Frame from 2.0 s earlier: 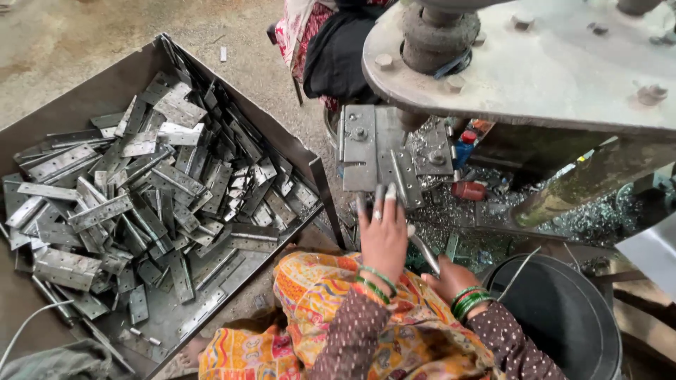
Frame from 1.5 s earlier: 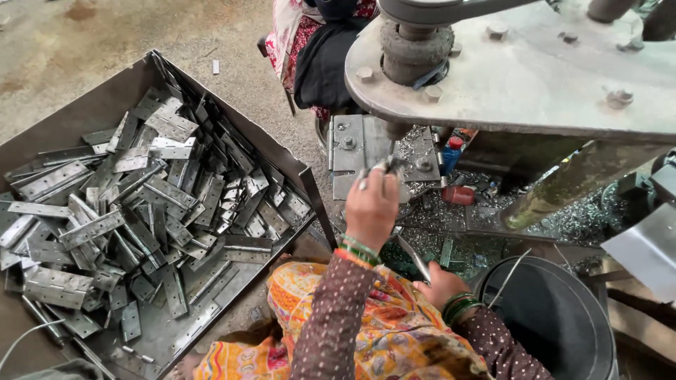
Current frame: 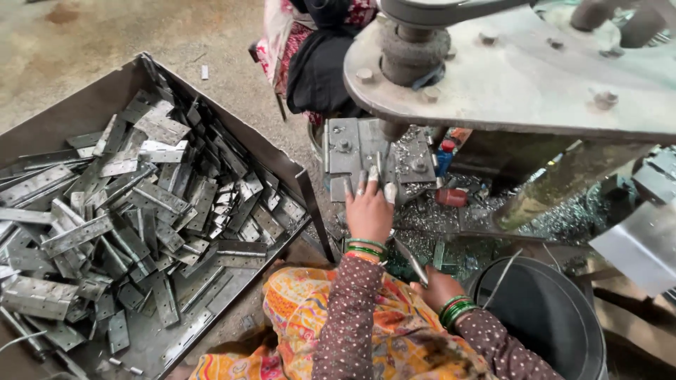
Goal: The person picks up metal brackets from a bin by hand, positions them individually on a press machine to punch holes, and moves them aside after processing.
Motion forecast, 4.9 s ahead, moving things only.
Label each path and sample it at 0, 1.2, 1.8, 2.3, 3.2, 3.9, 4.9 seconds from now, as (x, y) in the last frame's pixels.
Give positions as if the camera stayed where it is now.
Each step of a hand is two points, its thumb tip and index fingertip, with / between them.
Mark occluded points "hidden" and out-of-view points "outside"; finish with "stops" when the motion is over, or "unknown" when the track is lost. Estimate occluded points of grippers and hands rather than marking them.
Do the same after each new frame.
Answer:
steel hinge with holes: (378, 169) (382, 147) (381, 141) (380, 132) stops
steel hinge with holes: (188, 335) (188, 335) (188, 335) (188, 335) (148, 316) (164, 306) (182, 287)
metal press lever handle: (410, 261) (416, 262) (416, 259) (414, 263) (450, 240) (421, 248) (420, 246)
left hand: (388, 198)/(380, 193) (387, 196)/(384, 194) (384, 189)/(383, 185) (378, 200)/(371, 197) (167, 295)/(161, 296) (183, 314)/(180, 314) (185, 307)/(182, 303)
right hand: (413, 284)/(428, 278) (417, 283)/(430, 273) (419, 282)/(435, 271) (409, 283)/(423, 270) (452, 266)/(459, 263) (418, 274)/(432, 272) (418, 268)/(434, 262)

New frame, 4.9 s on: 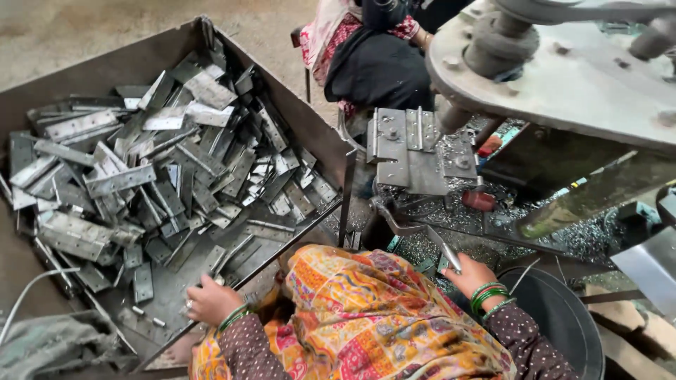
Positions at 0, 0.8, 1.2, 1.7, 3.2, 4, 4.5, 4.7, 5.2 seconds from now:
steel hinge with holes: (211, 264) (225, 268) (299, 235) (424, 177) (429, 158) (429, 137) (432, 133) (431, 132) (436, 165)
metal press lever handle: (445, 249) (445, 252) (441, 253) (440, 259) (430, 271) (438, 256) (441, 259) (431, 267) (443, 260)
left hand: (209, 285)/(206, 281) (219, 289)/(215, 288) (293, 245)/(281, 248) (432, 211)/(433, 184) (425, 194)/(418, 186) (424, 170)/(420, 170) (422, 171)/(419, 167) (420, 165)/(417, 163) (433, 212)/(429, 204)
right hand: (442, 270)/(457, 267) (444, 272)/(458, 268) (442, 276)/(457, 271) (439, 278)/(454, 272) (429, 286)/(441, 282) (436, 276)/(450, 270) (440, 283)/(456, 277) (433, 286)/(444, 280) (441, 280)/(456, 274)

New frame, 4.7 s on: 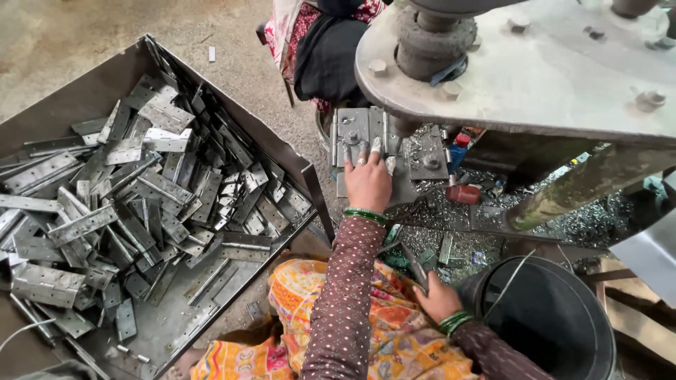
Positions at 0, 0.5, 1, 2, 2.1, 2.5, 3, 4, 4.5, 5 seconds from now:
steel hinge with holes: (384, 133) (388, 170) (391, 192) (388, 173) (387, 169) (381, 157) (385, 142) (381, 127) stops
metal press lever handle: (414, 265) (422, 260) (423, 258) (415, 270) (413, 266) (409, 267) (413, 266) (414, 259) (415, 243) (414, 238)
left hand: (382, 166)/(380, 164) (397, 218)/(393, 209) (402, 209)/(402, 203) (392, 201)/(381, 190) (395, 203)/(384, 188) (386, 192)/(379, 180) (387, 179)/(383, 172) (378, 258)/(368, 232) (369, 302)/(369, 275) (397, 303)/(396, 279)
right hand: (416, 285)/(429, 277) (420, 282)/(438, 273) (421, 282)/(436, 271) (415, 284)/(428, 277) (416, 286)/(428, 277) (410, 287)/(422, 279) (413, 281)/(426, 274) (416, 282)/(429, 274) (419, 266)/(436, 258) (420, 263)/(435, 254)

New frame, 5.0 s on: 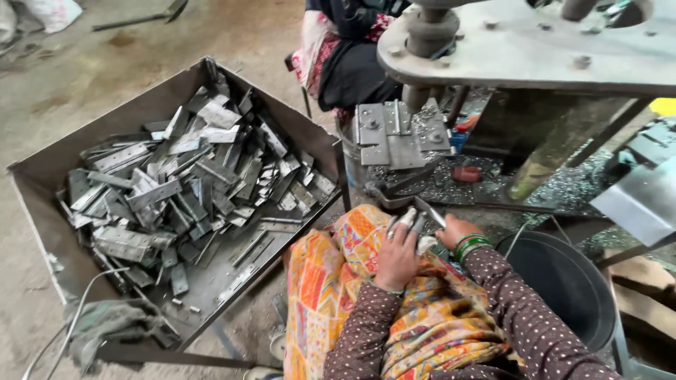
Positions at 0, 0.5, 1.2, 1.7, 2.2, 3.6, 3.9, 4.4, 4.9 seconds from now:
metal press lever handle: (431, 212) (437, 217) (441, 223) (419, 201) stops
left hand: (419, 248)/(419, 227) (368, 233)/(361, 218) (274, 255)/(278, 250) (276, 307)/(278, 302) (276, 238)/(279, 237) (292, 235)/(291, 232) (294, 251)/(296, 248) (295, 255)/(296, 251) (295, 240)/(304, 236)
right hand: (438, 233)/(450, 226) (442, 237)/(456, 232) (444, 242)/(459, 238) (337, 229)/(342, 190) (332, 308)/(340, 315) (334, 332)/(343, 338) (311, 291)/(320, 302) (325, 341)/(335, 355) (320, 323)/(329, 337)

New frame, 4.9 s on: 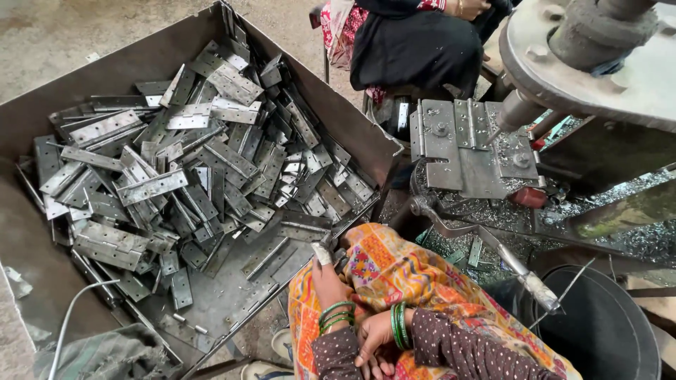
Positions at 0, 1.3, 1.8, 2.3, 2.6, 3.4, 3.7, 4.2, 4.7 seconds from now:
left hand: (324, 252)/(332, 246) (321, 254)/(328, 252) (327, 270)/(318, 253) outside outside unknown

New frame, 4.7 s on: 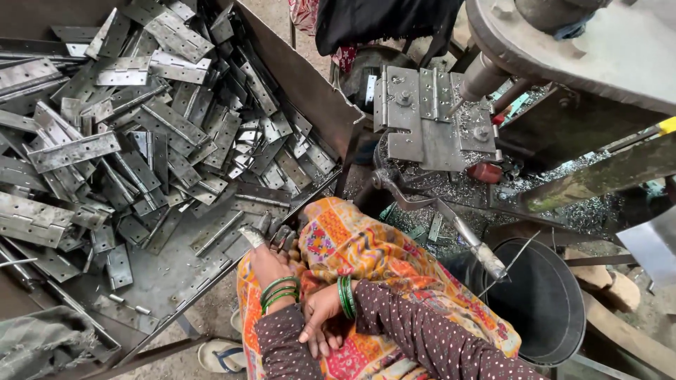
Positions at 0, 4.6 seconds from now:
left hand: (265, 250)/(267, 249) (608, 325)/(610, 303)
right hand: (305, 340)/(317, 355) (564, 302)/(585, 298)

